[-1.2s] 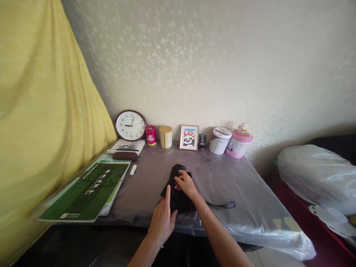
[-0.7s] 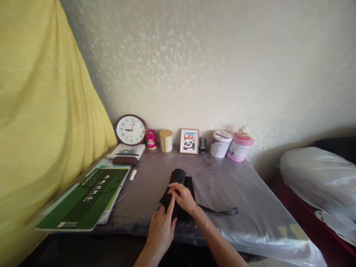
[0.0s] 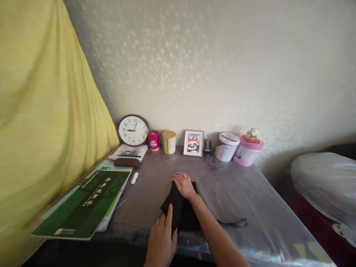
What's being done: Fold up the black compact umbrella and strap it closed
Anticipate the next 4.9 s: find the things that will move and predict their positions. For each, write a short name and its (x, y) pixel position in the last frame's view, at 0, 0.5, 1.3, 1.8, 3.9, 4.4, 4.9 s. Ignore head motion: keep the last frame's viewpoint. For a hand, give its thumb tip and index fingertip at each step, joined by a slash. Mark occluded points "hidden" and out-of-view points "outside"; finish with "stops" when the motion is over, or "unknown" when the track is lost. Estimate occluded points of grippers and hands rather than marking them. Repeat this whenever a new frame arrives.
black compact umbrella: (179, 203) (180, 202) (180, 204) (179, 204) (184, 206) (191, 209) (197, 210)
right hand: (175, 180)/(172, 181) (197, 179)/(196, 178) (185, 194)/(187, 186) (183, 191)/(182, 188) (183, 188)/(191, 183) (195, 188)/(193, 185) unknown

